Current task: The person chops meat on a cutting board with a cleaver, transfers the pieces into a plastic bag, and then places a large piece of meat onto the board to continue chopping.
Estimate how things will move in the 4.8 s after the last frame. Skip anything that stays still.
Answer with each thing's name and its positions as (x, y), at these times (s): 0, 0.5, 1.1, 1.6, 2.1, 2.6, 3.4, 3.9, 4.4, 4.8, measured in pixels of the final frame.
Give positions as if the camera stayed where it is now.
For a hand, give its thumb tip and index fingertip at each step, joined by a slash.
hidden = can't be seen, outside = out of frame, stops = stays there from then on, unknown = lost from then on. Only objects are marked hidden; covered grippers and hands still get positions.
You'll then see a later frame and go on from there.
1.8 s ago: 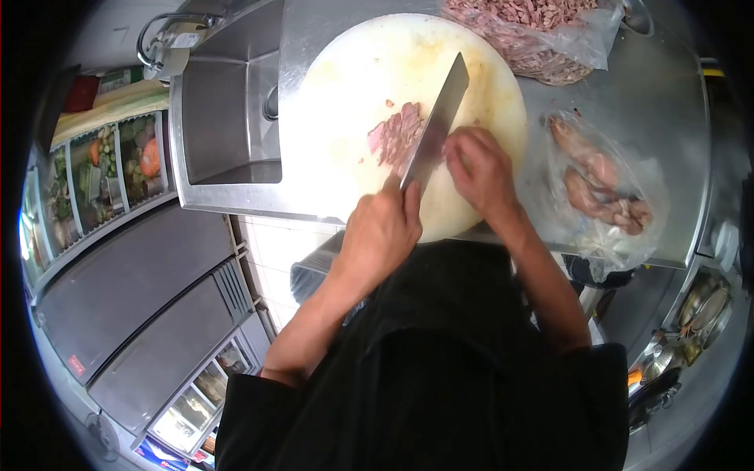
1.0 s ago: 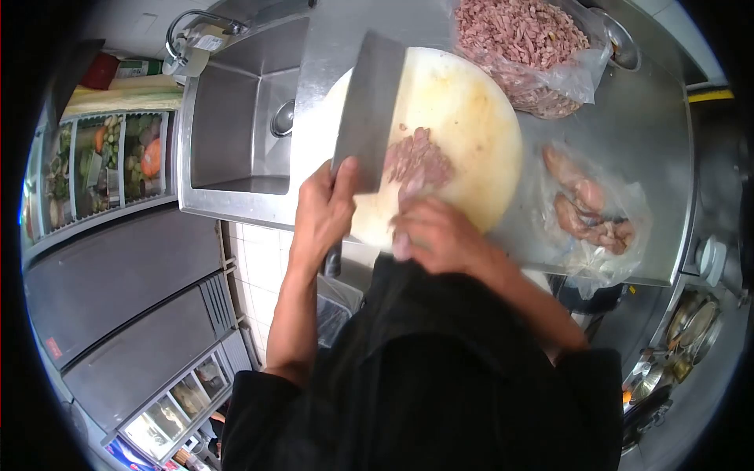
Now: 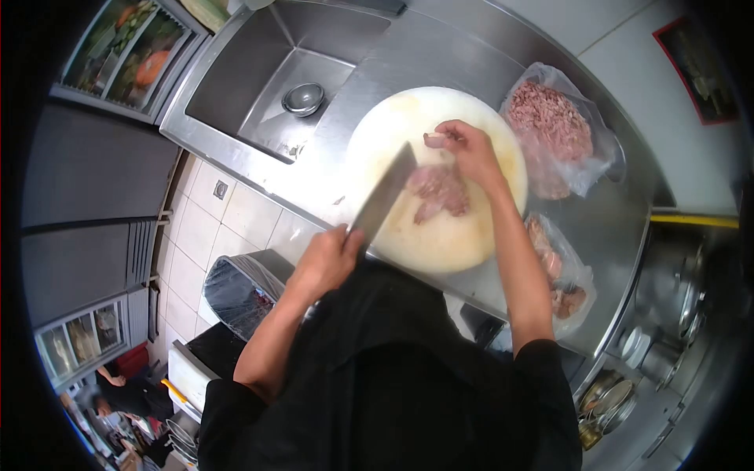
steel cleaver: (382, 203) (394, 212) (374, 197) (369, 198) (427, 170) (451, 141) (444, 162) (454, 141) (437, 179) (451, 156)
small pile of sliced pink meat: (438, 191) (442, 195) (423, 194) (434, 208) (430, 209) (431, 216) (430, 212) (436, 210) (431, 215) (429, 219)
left hand: (361, 231)/(348, 251) (371, 247)/(352, 259) (355, 232)/(344, 248) (352, 231)/(345, 249) (403, 208)/(386, 218) (434, 169)/(417, 178) (425, 192)/(405, 206) (438, 164)/(416, 182) (422, 218)/(404, 232) (438, 184)/(419, 206)
right hand: (444, 142)/(436, 133) (430, 162)/(418, 161) (410, 180)/(413, 155) (429, 197)/(434, 173) (440, 193)/(440, 183) (436, 193)/(436, 182) (438, 192)/(442, 185) (448, 194)/(454, 179) (447, 200)/(448, 186) (444, 200)/(446, 187)

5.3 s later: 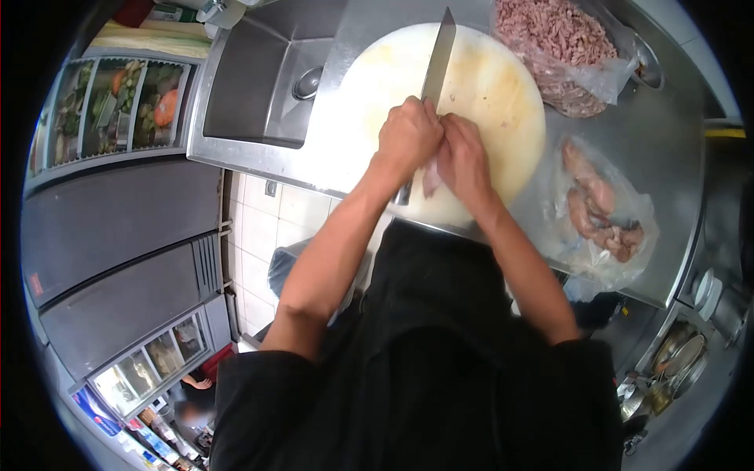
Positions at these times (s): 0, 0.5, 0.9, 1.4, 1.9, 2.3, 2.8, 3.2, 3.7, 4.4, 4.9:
steel cleaver: (435, 73) (429, 123) (429, 112) (440, 69) (436, 107) (436, 121) (446, 74) (445, 96) (435, 133) (435, 86) (431, 131)
small pile of sliced pink meat: (432, 171) (428, 153) (438, 151) (436, 169) (418, 135) (440, 148) (443, 164) (419, 127) (418, 127) (449, 153) (413, 130)
left hand: (429, 108)/(418, 128) (423, 168)/(412, 182) (418, 148)/(404, 178) (434, 99)/(426, 120) (433, 151)/(421, 169) (426, 164)/(409, 185) (438, 104)/(426, 125) (440, 141)/(431, 155) (425, 181)/(413, 198) (420, 109)/(417, 136) (418, 181)/(404, 199)
right hand: (444, 142)/(441, 123) (444, 136)/(442, 122) (455, 133)/(453, 124) (452, 137)/(448, 127) (449, 137)/(447, 129) (466, 145)/(460, 132) (459, 140)/(456, 132) (455, 145)/(453, 135) (454, 143)/(453, 141) (467, 154)/(463, 146) (452, 152)/(453, 149)

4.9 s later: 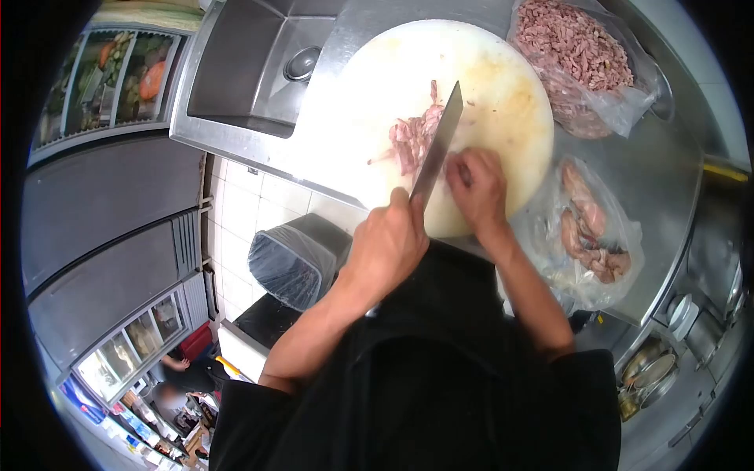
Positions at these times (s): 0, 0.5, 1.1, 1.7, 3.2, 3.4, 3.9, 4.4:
steel cleaver: (437, 147) (437, 164) (447, 140) (452, 141) (456, 152) (456, 164) (462, 120) (466, 135)
left hand: (418, 200)/(402, 217) (421, 222)/(406, 236) (435, 194)/(417, 211) (438, 196)/(422, 211) (444, 196)/(424, 218) (443, 215)/(427, 232) (454, 169)/(441, 186) (457, 179)/(443, 201)
right hand: (454, 165)/(455, 163) (454, 164)/(454, 160) (466, 177)/(458, 167) (462, 179)/(463, 173) (479, 188)/(469, 181) (475, 188)/(468, 183) (478, 180)/(468, 176) (485, 177)/(477, 174)

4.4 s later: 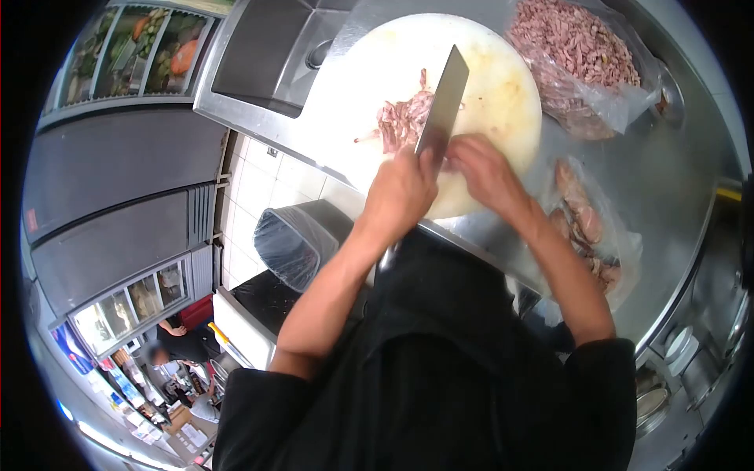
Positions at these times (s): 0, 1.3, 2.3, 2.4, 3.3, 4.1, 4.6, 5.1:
steel cleaver: (441, 115) (439, 76) (322, 176) (328, 170) (406, 122) (335, 101) (366, 148) (368, 85)
small pile of sliced pink meat: (404, 120) (404, 120) (403, 148) (403, 148) (416, 132) (404, 135) (388, 143) (388, 146)
left hand: (428, 155)/(416, 178) (426, 124)/(417, 140) (319, 209)/(326, 234) (325, 207)/(328, 231) (369, 164)/(350, 162) (300, 148)/(288, 158) (352, 199)/(341, 210) (352, 117)/(341, 142)
right hand: (463, 159)/(453, 155) (453, 159)/(452, 156) (373, 115)/(367, 116) (389, 120)/(380, 121) (395, 142)/(451, 99) (414, 85)/(420, 69) (391, 132)/(402, 114) (397, 134)/(399, 117)

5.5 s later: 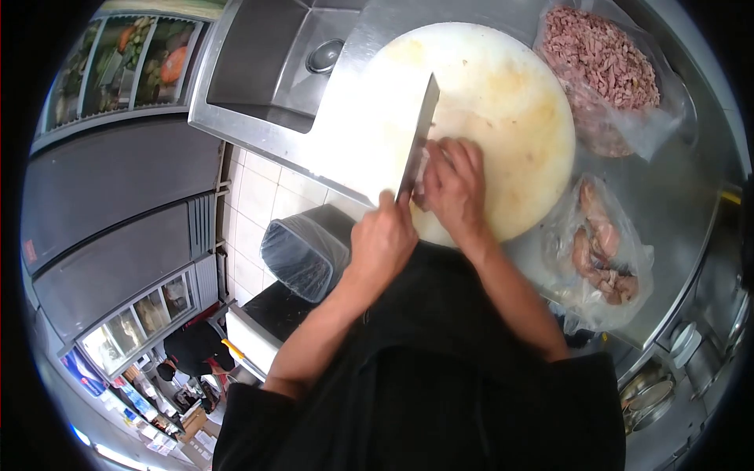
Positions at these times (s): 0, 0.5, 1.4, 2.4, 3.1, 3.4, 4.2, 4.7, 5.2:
steel cleaver: (418, 139) (416, 163) (435, 76) (432, 161) (437, 148) (446, 72) (441, 154) (456, 102) (463, 74)
small pile of sliced pink meat: (423, 174) (428, 178) (425, 189) (436, 171) (422, 155) (443, 181) (421, 155) (457, 170) (455, 183)
left hand: (402, 199)/(392, 211) (398, 217)/(384, 237) (427, 117)/(417, 137) (421, 210)/(408, 230) (431, 207)/(421, 222) (442, 106)/(427, 129) (429, 208)/(415, 226) (450, 146)/(436, 170) (457, 114)/(447, 134)
right hand: (433, 166)/(432, 145) (438, 158)/(438, 146) (439, 162)/(441, 150) (452, 155)/(452, 149) (450, 162)/(452, 151) (457, 162)/(457, 145) (462, 161)/(464, 153) (474, 166)/(472, 157) (473, 169)/(471, 158)

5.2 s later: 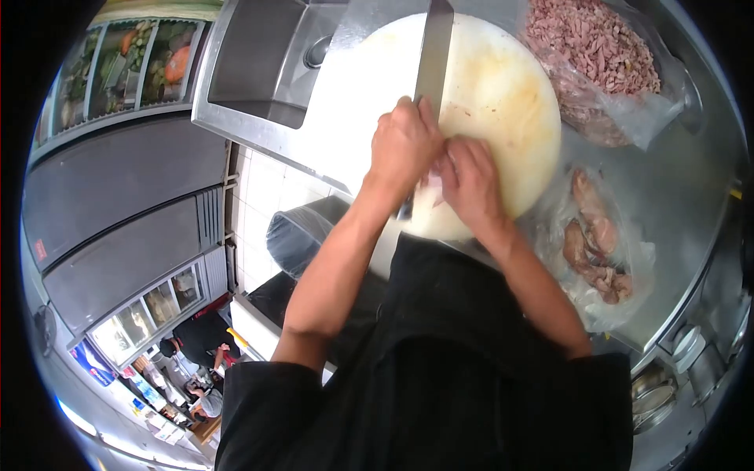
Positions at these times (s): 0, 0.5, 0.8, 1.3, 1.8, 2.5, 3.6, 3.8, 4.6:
steel cleaver: (431, 65) (439, 73) (429, 154) (434, 92) (441, 79) (441, 105) (453, 91) (450, 156) (455, 109)
small pile of sliced pink meat: (431, 174) (437, 185) (403, 143) (399, 127) (392, 134) (400, 136) (404, 137) (411, 151) (406, 145)
left hand: (426, 105)/(419, 126) (432, 113)/(423, 127) (418, 207)/(407, 218) (429, 135)/(417, 161) (438, 122)/(429, 146) (441, 152)/(432, 179) (446, 139)/(436, 159) (442, 209)/(430, 228) (453, 154)/(448, 175)
right hand: (450, 160)/(447, 149) (450, 167)/(445, 150) (451, 166)/(448, 152) (460, 165)/(456, 157) (458, 173)/(454, 163) (468, 181)/(464, 175) (476, 196)/(463, 185) (479, 205)/(470, 198) (476, 201)/(472, 201)

